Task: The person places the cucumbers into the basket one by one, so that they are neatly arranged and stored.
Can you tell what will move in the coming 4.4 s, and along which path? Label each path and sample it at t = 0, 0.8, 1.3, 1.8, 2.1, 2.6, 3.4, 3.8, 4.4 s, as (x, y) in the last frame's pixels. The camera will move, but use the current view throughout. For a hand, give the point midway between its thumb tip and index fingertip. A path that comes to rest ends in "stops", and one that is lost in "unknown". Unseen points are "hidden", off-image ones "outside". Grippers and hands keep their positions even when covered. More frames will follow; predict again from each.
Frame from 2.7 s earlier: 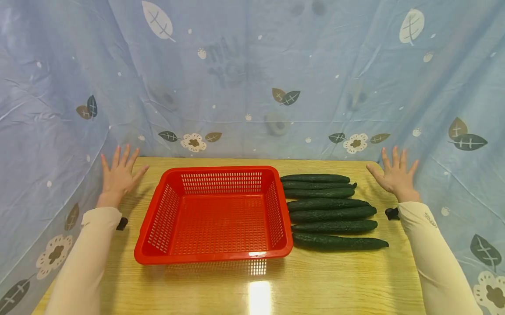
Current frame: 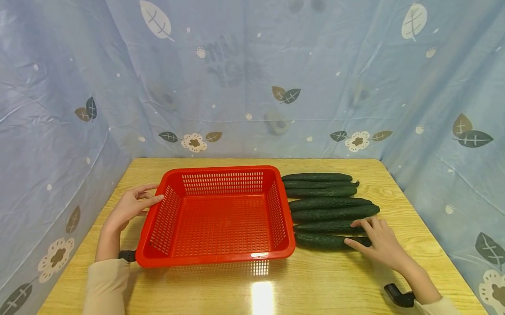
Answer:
dark green cucumber: (341, 242) (342, 242) (344, 245) (347, 244) (349, 243) (356, 237) (356, 207) (342, 196) (318, 185)
right hand: (351, 237) (344, 246) (343, 247) (344, 246) (345, 246) (356, 239) (355, 208) (341, 197) (317, 186)

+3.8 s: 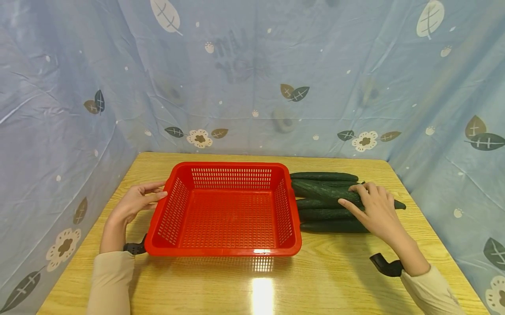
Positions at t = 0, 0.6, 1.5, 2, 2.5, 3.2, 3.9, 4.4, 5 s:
dark green cucumber: (347, 197) (324, 184) (288, 172) (259, 167) (238, 172) (225, 185) (229, 189) stops
right hand: (347, 198) (323, 185) (287, 172) (259, 167) (236, 170) (222, 180) (228, 188) stops

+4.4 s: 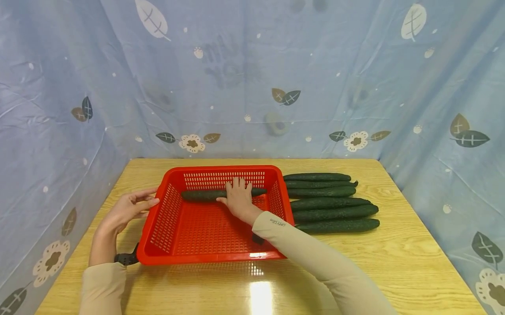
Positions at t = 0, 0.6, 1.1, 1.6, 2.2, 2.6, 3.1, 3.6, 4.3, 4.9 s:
right hand: (222, 193) (224, 195) (223, 192) (225, 189) (230, 185) (242, 181) (259, 180) (282, 184) (307, 199) (318, 212)

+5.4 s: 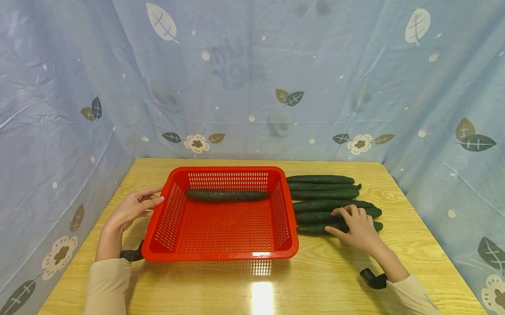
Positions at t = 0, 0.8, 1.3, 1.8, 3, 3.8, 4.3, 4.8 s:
dark green cucumber: (340, 228) (339, 228) (338, 227) (338, 225) (345, 198) (316, 186) (296, 182) (275, 177)
right hand: (331, 224) (338, 231) (337, 230) (337, 226) (345, 198) (315, 186) (292, 180) (271, 174)

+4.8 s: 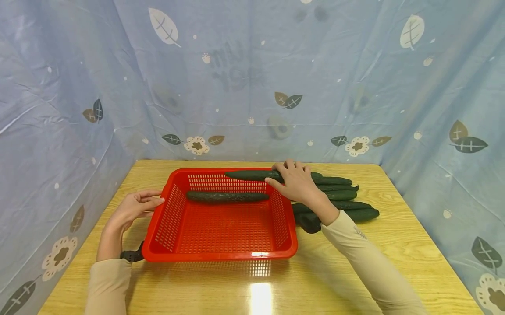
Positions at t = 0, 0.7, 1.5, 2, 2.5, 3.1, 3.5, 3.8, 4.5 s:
dark green cucumber: (274, 177) (244, 179) (229, 188) (228, 195) (227, 197) (227, 201) (228, 207) stops
right hand: (270, 175) (240, 178) (222, 186) (223, 192) (223, 196) (224, 203) (226, 202) (228, 203) (234, 199)

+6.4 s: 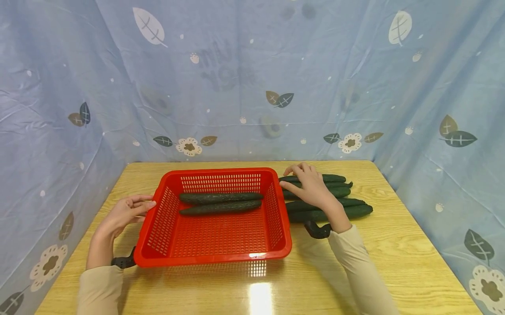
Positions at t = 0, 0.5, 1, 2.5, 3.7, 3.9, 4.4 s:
dark green cucumber: (326, 214) (326, 214) (326, 214) (329, 215) (333, 206) (337, 201) (338, 189)
right hand: (284, 181) (303, 192) (318, 203) (325, 219) (332, 209) (335, 203) (334, 188)

